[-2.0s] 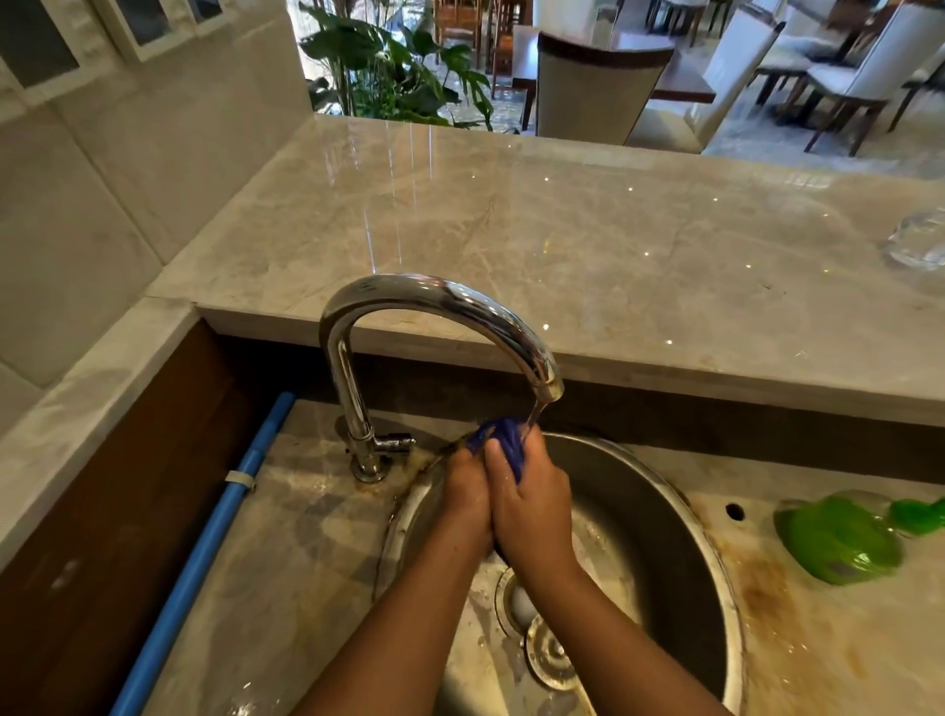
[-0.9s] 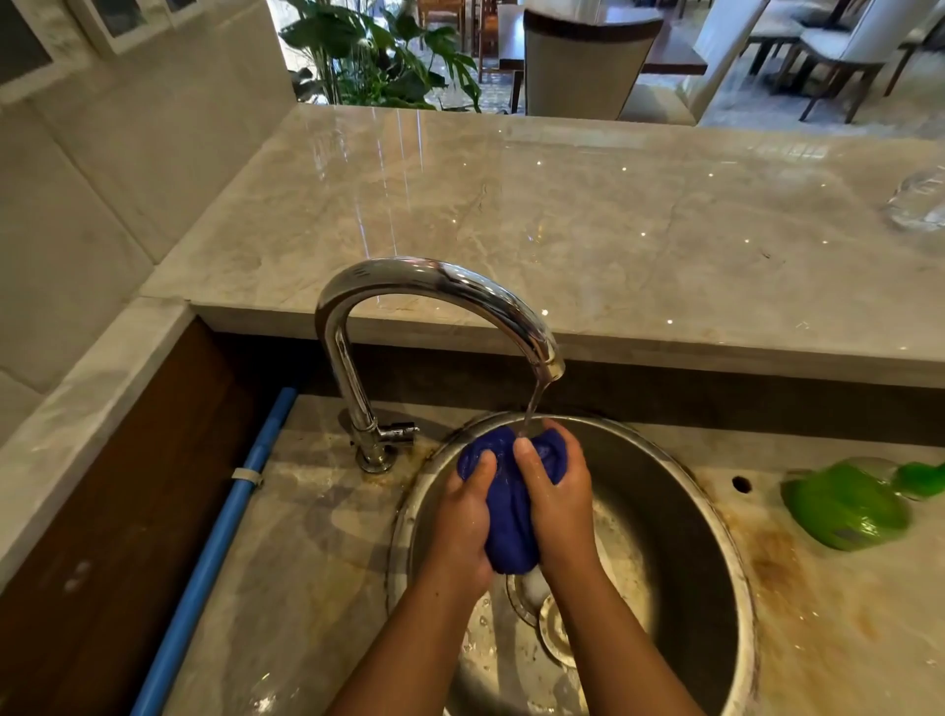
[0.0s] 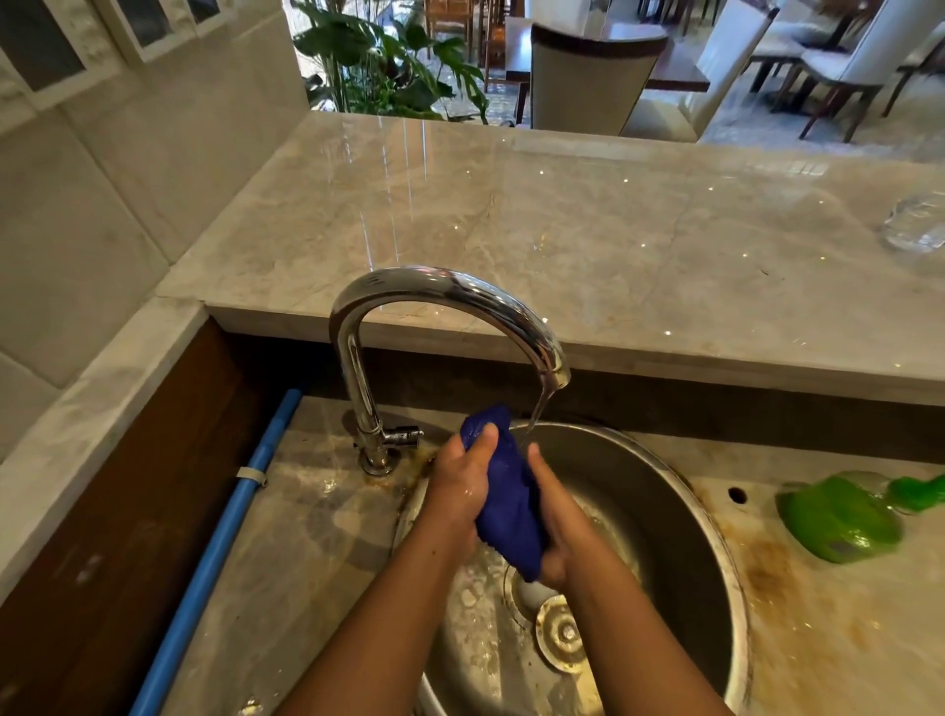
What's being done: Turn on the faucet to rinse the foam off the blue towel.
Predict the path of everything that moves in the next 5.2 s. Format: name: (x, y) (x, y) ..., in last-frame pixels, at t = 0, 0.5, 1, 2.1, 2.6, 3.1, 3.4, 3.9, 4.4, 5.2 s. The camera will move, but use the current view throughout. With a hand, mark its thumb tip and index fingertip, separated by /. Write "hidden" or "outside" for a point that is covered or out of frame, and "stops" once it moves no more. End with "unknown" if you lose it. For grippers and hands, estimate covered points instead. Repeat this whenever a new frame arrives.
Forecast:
blue towel: (508, 495) (516, 480) (530, 463) (514, 472) (524, 472) (524, 487) (504, 443) (498, 460) (508, 460) (513, 453)
left hand: (496, 427)/(503, 431) (487, 430)/(502, 446) (520, 425)/(508, 416) (507, 429)/(504, 426) (527, 434)/(529, 430) (524, 448)/(528, 445) (495, 431)/(517, 449) (491, 411)/(504, 424) (499, 406)/(508, 423) (514, 428)/(540, 440)
right hand: (519, 449)/(485, 471) (523, 422)/(523, 431) (565, 411)/(554, 416) (546, 431)/(538, 437) (552, 419)/(543, 426) (547, 427)/(534, 441) (495, 437)/(486, 445) (507, 429)/(493, 438) (523, 444)/(509, 451) (527, 404)/(522, 416)

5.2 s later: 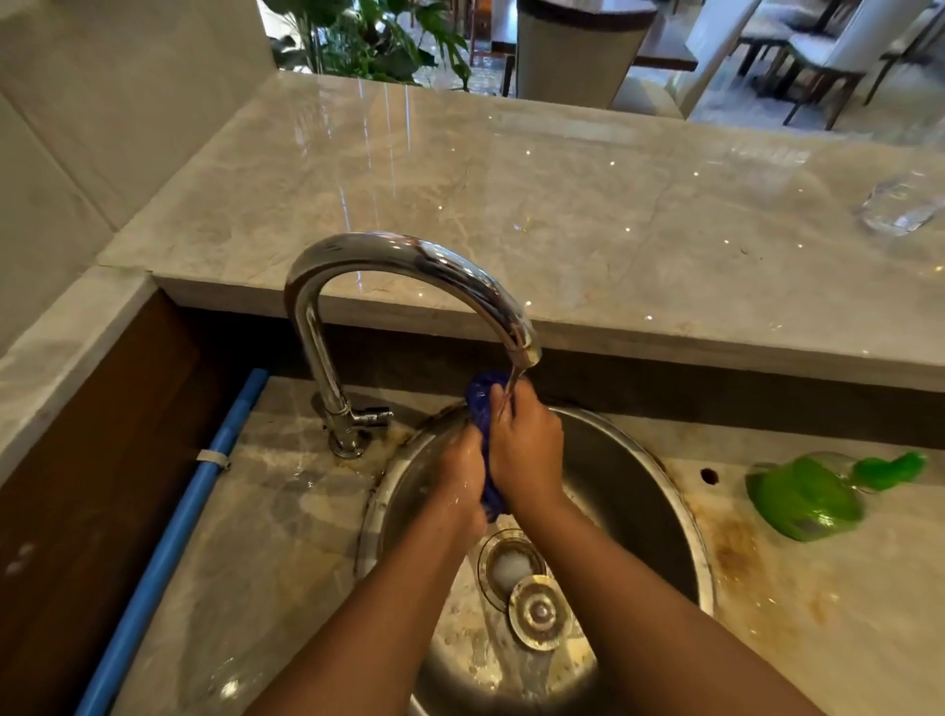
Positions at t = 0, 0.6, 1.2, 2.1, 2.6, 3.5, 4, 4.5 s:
blue towel: (486, 435) (493, 448) (499, 444) (486, 390) (483, 418) (494, 445) (493, 442) (505, 439)
left hand: (487, 410)/(514, 422) (485, 407)/(499, 414) (491, 400)/(504, 407) (477, 386)/(497, 402) (472, 387)/(492, 408) (484, 391)/(491, 398) (482, 393)/(497, 404) (495, 388)/(510, 400)
right hand: (501, 385)/(496, 397) (513, 394)/(500, 413) (518, 382)/(506, 396) (488, 380)/(475, 393) (478, 416)/(469, 421) (515, 396)/(501, 405) (507, 385)/(495, 398) (517, 376)/(504, 392)

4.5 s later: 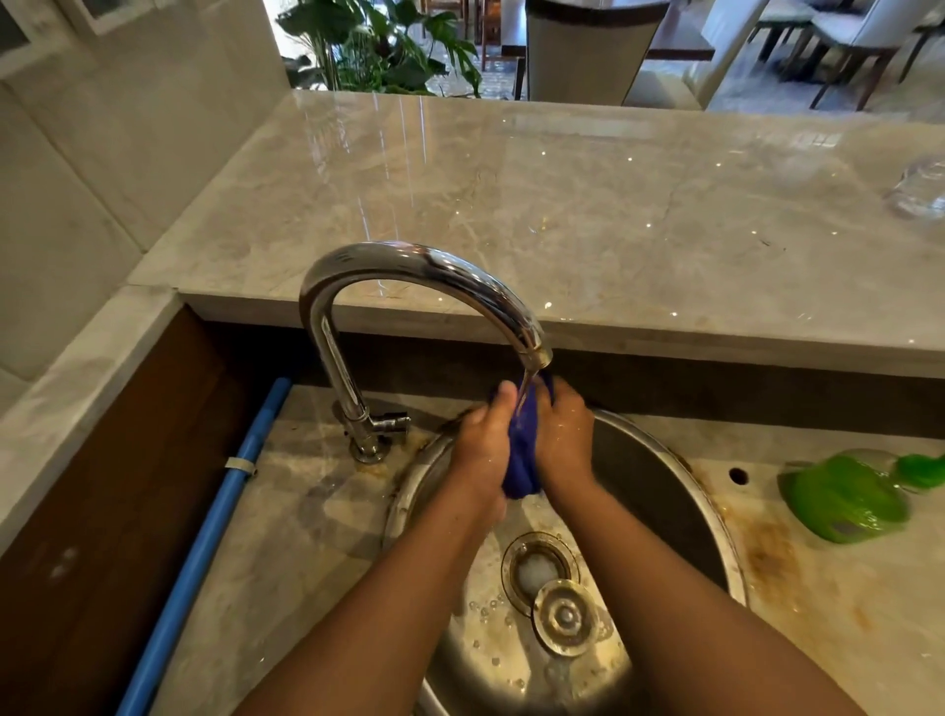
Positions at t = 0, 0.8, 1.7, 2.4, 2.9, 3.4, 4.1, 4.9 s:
blue towel: (523, 441) (500, 438) (516, 451) (507, 450) (527, 451) (516, 447) (492, 425) (529, 446)
left hand: (511, 390)/(526, 402) (488, 378)/(503, 399) (514, 409)/(523, 413) (499, 392)/(507, 407) (522, 395)/(530, 407) (510, 399)/(517, 405) (490, 368)/(501, 391) (526, 394)/(536, 403)
right hand: (533, 377)/(520, 394) (517, 406)/(500, 423) (538, 384)/(523, 404) (531, 396)/(516, 414) (550, 394)/(532, 414) (537, 388)/(523, 408) (497, 397)/(481, 419) (551, 374)/(537, 398)

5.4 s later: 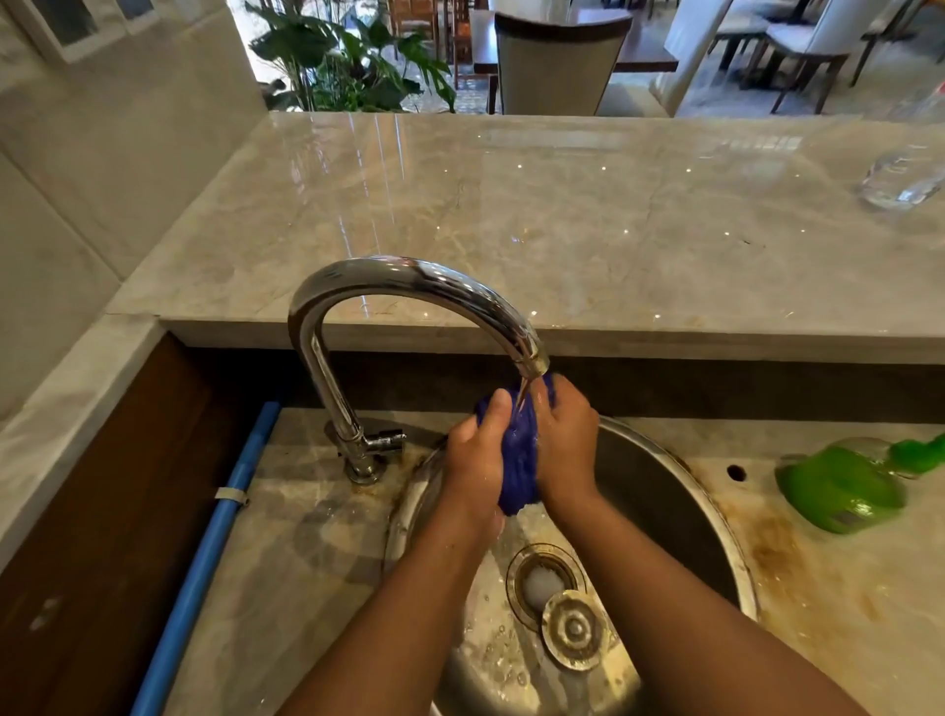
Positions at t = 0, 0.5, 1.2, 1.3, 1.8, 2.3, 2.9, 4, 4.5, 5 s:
blue towel: (518, 449) (514, 455) (516, 439) (502, 436) (509, 456) (512, 453) (504, 460) (499, 453) (506, 447) (510, 448)
left hand: (505, 393)/(517, 403) (499, 404)/(512, 415) (492, 372)/(505, 385) (477, 355)/(500, 384) (489, 385)/(501, 404) (491, 395)/(504, 408) (478, 422)/(473, 417) (462, 423)/(469, 407) (475, 420)/(483, 418) (484, 415)/(495, 413)
right hand: (533, 376)/(521, 400) (524, 389)/(514, 412) (542, 382)/(525, 407) (526, 392)/(503, 416) (534, 410)/(513, 438) (536, 391)/(521, 412) (553, 394)/(538, 411) (528, 419)/(514, 412) (541, 396)/(528, 410) (538, 405)/(525, 415)

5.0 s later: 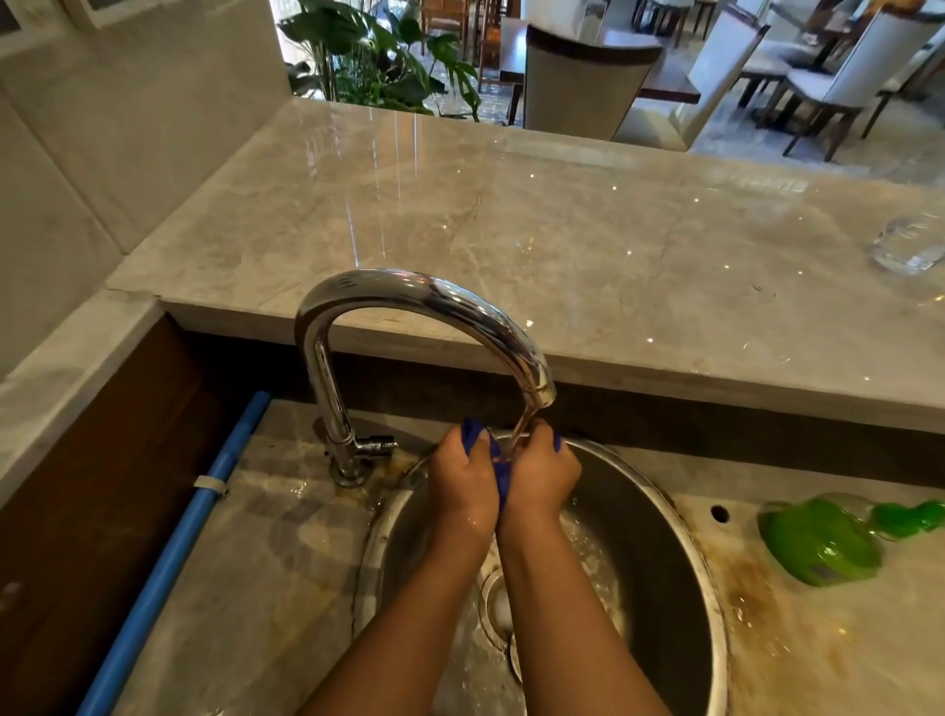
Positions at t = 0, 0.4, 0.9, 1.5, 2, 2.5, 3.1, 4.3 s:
blue towel: (501, 468) (482, 459) (512, 477) (500, 477) (518, 474) (499, 472) (506, 475) (490, 456)
left hand: (479, 432)/(489, 431) (449, 396)/(465, 404) (491, 440)/(496, 452) (501, 441)/(468, 383) (505, 436)/(522, 457) (461, 427)/(441, 412) (482, 444)/(517, 458) (481, 435)/(498, 445)
right hand: (533, 428)/(520, 437) (487, 484)/(477, 467) (542, 482)/(544, 418) (528, 422)/(488, 435) (529, 415)/(510, 416) (517, 419)/(505, 437) (524, 426)/(509, 413) (506, 434)/(485, 431)

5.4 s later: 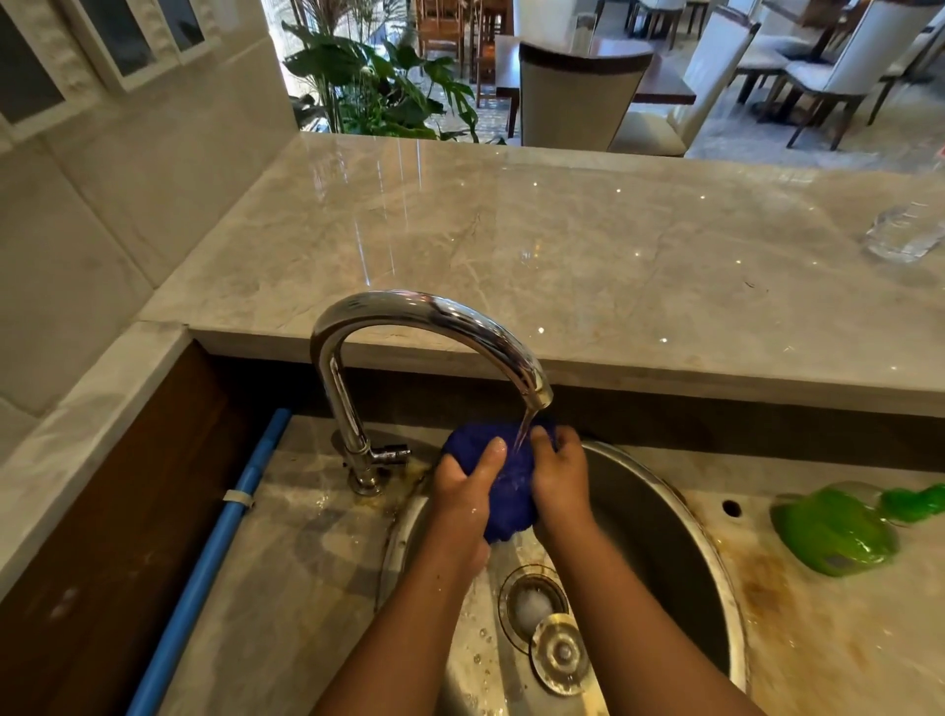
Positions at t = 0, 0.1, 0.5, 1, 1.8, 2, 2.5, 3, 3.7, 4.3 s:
left hand: (505, 442)/(490, 439) (491, 441)/(480, 438) (487, 442)/(484, 448) (503, 450)/(492, 442) (494, 438)/(508, 449) (494, 438)/(506, 449) (503, 442)/(492, 432) (489, 456)/(516, 487) (492, 452)/(484, 429) (484, 447)/(480, 435)
right hand: (536, 429)/(529, 428) (540, 437)/(535, 433) (549, 449)/(545, 437) (517, 449)/(526, 435) (514, 439)/(508, 467) (515, 441)/(507, 461) (516, 452)/(483, 479) (527, 445)/(517, 435) (529, 456)/(515, 459) (519, 449)/(518, 434)

